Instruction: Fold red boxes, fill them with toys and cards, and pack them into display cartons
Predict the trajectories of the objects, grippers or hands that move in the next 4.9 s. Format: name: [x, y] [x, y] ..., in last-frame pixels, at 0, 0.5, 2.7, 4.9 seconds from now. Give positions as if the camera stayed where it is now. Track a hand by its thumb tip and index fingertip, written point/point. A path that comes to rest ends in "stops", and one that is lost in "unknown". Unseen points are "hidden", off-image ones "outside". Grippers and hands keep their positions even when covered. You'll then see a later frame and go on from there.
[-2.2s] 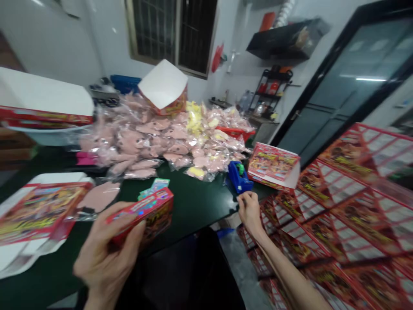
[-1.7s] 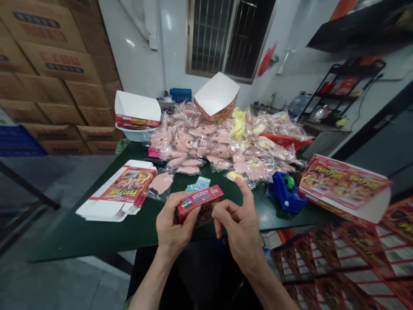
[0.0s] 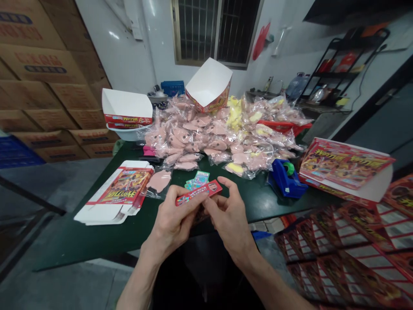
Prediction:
left hand: [194, 205]/[207, 192] [200, 196]/[196, 185] [128, 200]/[124, 189] unknown
right hand: [204, 196]/[215, 181] [204, 208]/[219, 187] [241, 154]/[238, 153] unknown

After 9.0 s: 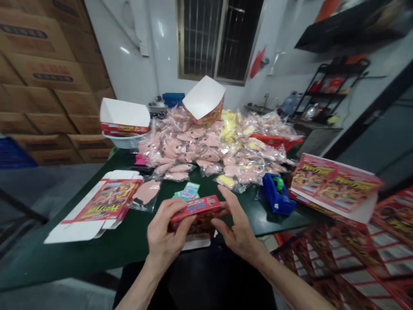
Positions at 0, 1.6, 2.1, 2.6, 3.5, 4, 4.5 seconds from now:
red printed toy box: [197, 217] [194, 215] [199, 221] [201, 214] [179, 207] [202, 195] [193, 213]
left hand: [190, 216]/[188, 206] [191, 211]/[184, 202] [195, 222]/[188, 212] [192, 223]/[205, 208] [187, 222]/[179, 220] [179, 165]/[169, 154] [201, 214]/[195, 210]
right hand: [221, 213]/[223, 191] [287, 199]/[288, 199] [205, 224]/[206, 242] [199, 217]/[203, 237] [177, 217]/[180, 219] unknown

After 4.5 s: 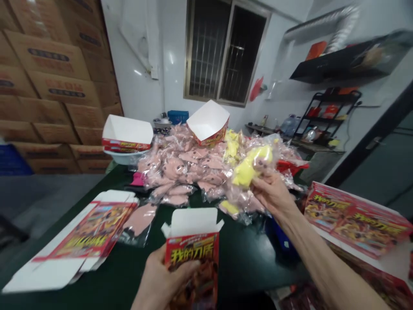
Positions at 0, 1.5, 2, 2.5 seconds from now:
red printed toy box: [192, 263] hidden hidden outside
bagged yellow toy: [250, 167] hidden hidden outside
colorful trading card: hidden [189, 224] [186, 228] [188, 214]
right hand: [246, 177]/[245, 172] [189, 236]/[189, 226] [189, 229]/[192, 236] [199, 207]/[198, 204]

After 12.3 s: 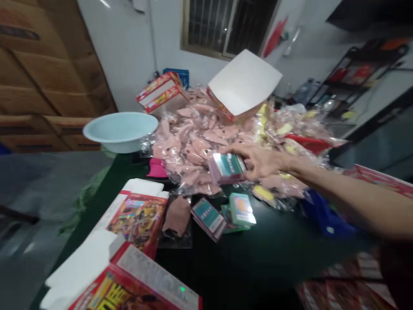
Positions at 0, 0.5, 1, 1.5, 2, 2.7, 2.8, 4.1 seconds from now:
red printed toy box: hidden [167, 307] [229, 309] outside [281, 284] outside outside outside
stack of teal cards: [228, 167] [258, 213] [254, 207] [250, 207] [252, 204] stops
right hand: [242, 174]/[219, 155] [275, 211]/[252, 210] [262, 226]/[253, 208] [256, 199]/[248, 198] [246, 181]/[245, 176] outside [331, 293]/[322, 303] [384, 249]/[380, 259]

